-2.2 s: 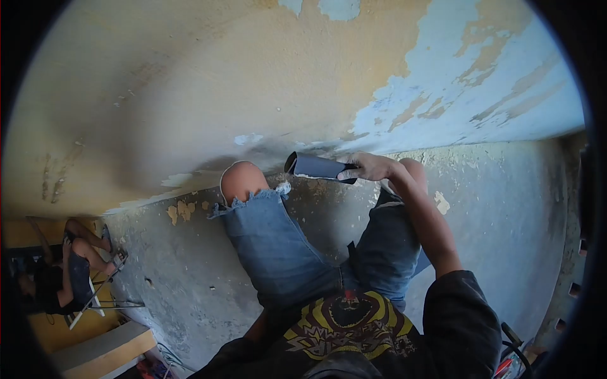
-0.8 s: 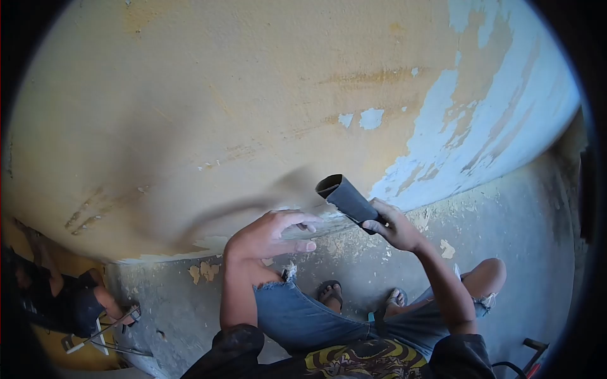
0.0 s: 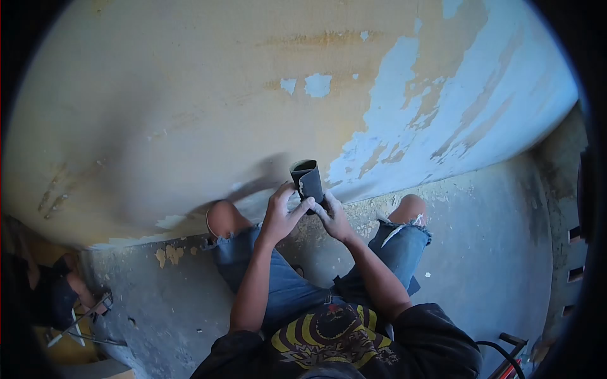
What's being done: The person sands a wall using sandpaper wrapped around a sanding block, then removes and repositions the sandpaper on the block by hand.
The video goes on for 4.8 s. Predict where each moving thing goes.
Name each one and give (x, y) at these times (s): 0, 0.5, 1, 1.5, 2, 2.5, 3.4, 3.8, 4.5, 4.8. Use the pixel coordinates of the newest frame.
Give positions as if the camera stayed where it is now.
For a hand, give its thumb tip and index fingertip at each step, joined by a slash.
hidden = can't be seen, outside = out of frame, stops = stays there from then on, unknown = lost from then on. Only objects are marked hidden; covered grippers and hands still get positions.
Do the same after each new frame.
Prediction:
folded black sandpaper: (309, 186) (298, 188) (310, 187) (307, 162) (308, 179) (303, 178) (309, 194) (312, 187) (313, 182) (313, 192)
left hand: (311, 200)/(306, 191) (300, 201)/(296, 200) (311, 197)/(306, 204) (308, 176)/(304, 184) (253, 177)/(224, 157) (263, 174)/(211, 163) (260, 177)/(208, 166) (261, 180)/(210, 164) (261, 183)/(214, 165) unknown
right hand: (311, 205)/(311, 195) (299, 213)/(298, 197) (309, 204)/(306, 198) (307, 186)/(304, 183) (307, 195)/(305, 191) (303, 193)/(302, 187) (310, 205)/(307, 208) (316, 200)/(313, 204) (315, 198)/(313, 200) (316, 203)/(315, 205)

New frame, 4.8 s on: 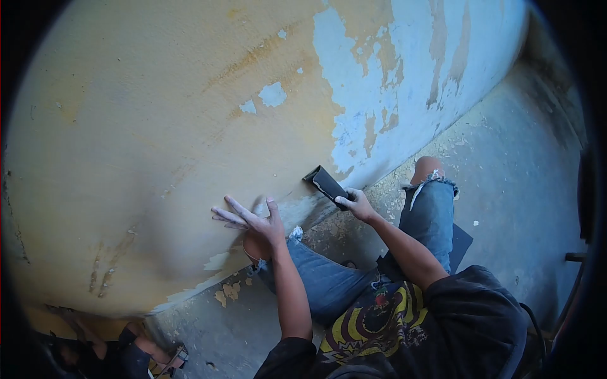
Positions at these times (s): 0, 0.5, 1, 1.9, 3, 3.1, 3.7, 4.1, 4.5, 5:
folded black sandpaper: (330, 188) (315, 168) (331, 190) (322, 171) (334, 186) (328, 175) (336, 180) (331, 168) (321, 147) (327, 185)
right hand: (336, 196)/(337, 199) (324, 184)/(325, 189) (333, 195)/(332, 196) (329, 185)/(329, 190) (336, 197)/(334, 197) (334, 191)/(334, 191) (343, 191)/(342, 192) (339, 182)/(337, 184) (328, 172)/(325, 173) (330, 194)/(330, 195)

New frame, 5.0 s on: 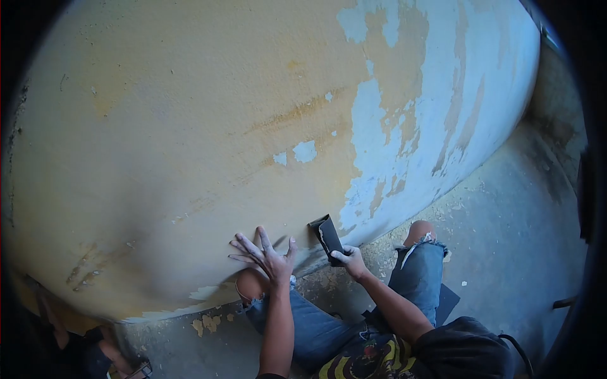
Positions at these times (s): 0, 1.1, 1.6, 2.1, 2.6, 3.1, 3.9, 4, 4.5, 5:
folded black sandpaper: (329, 240) (312, 223) (327, 242) (313, 225) (325, 249) (322, 225) (330, 241) (332, 246) (312, 223) (328, 243)
right hand: (331, 248)/(330, 249) (318, 240)/(316, 241) (329, 252)/(328, 253) (318, 241)/(319, 246) (327, 257)/(326, 259) (322, 241)/(321, 243) (332, 251)/(331, 252) (336, 257)/(336, 257) (320, 241)/(319, 243) (334, 253)/(333, 255)

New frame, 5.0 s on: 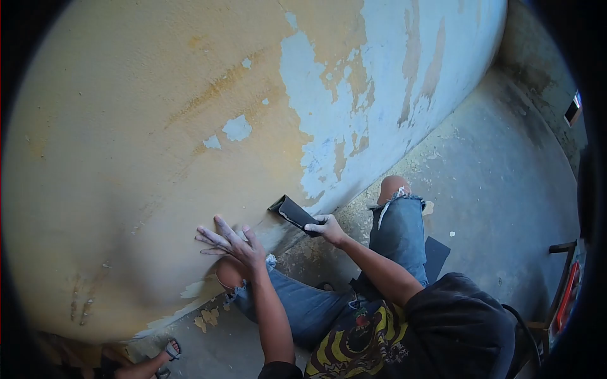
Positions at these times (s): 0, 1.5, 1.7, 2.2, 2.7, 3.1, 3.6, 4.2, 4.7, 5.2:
folded black sandpaper: (297, 216) (291, 204) (287, 199) (295, 220) (281, 202) (282, 207) (280, 252) (289, 255) (304, 267) (311, 238)
left hand: (244, 221)/(212, 215) (248, 226)/(216, 218) (247, 223)/(215, 215) (249, 226)/(215, 218) (248, 227)/(216, 218) (246, 231)/(213, 223) (287, 263)/(286, 253) (302, 264)/(296, 250) (310, 273)/(301, 256) (320, 238)/(310, 220)
right hand: (305, 225)/(305, 226) (299, 217)/(298, 218) (296, 214)/(296, 215) (301, 227)/(301, 229) (292, 218)/(291, 219) (292, 222)/(293, 224) (304, 258)/(307, 269) (293, 287)/(307, 277) (362, 222)/(375, 222) (327, 215)/(337, 203)

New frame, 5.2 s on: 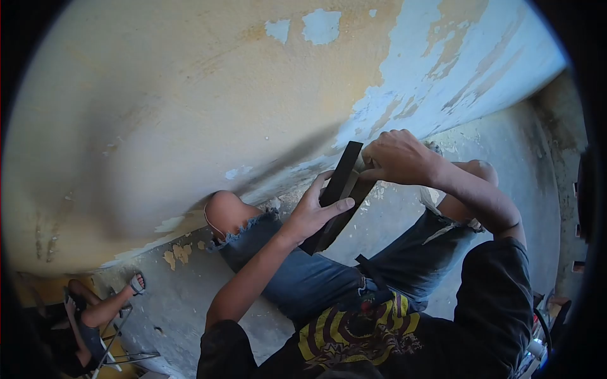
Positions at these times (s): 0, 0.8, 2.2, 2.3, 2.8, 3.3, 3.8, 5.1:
folded black sandpaper: (339, 197) (336, 199) (364, 201) (365, 203) (364, 198) (362, 193) (366, 188) (362, 194)
wooden sanding block: hidden (355, 192) (358, 182) (358, 182) (356, 179) (358, 178) (358, 181) (366, 202)
left hand: (354, 201)/(340, 175) (323, 178)/(342, 182) (339, 202)/(334, 180) (338, 203)/(333, 185) (336, 195)/(330, 177) (329, 181)/(336, 168) (326, 178)/(342, 166) (332, 193)/(342, 167)
right hand: (367, 176)/(379, 166) (375, 185)/(363, 166) (371, 188)/(372, 172) (374, 187)/(374, 169) (379, 185)/(372, 169) (374, 195)/(365, 172) (366, 177)/(372, 172) (366, 200)/(366, 189)

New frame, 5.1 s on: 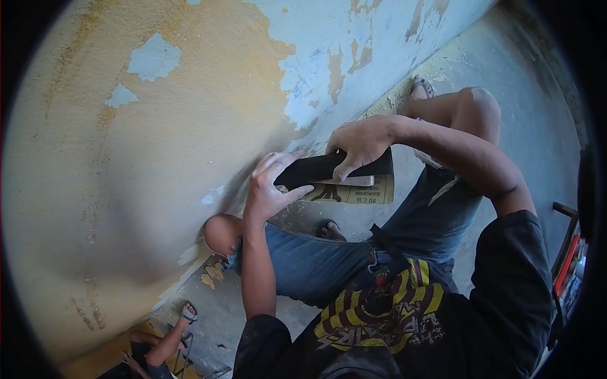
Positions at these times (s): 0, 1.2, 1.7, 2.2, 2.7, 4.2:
folded black sandpaper: (337, 173) (340, 163) (346, 176) (347, 182) (354, 165) (349, 166)
left hand: (304, 184)/(302, 154) (327, 183)/(321, 178) (334, 188)/(319, 168) (337, 193)/(326, 179) (331, 190)/(324, 160) (327, 180)/(317, 168)
right hand: (340, 182)/(342, 165) (342, 174)/(329, 156) (347, 176)/(331, 166) (356, 193)/(355, 184) (367, 172)/(367, 168) (355, 158)/(353, 151)

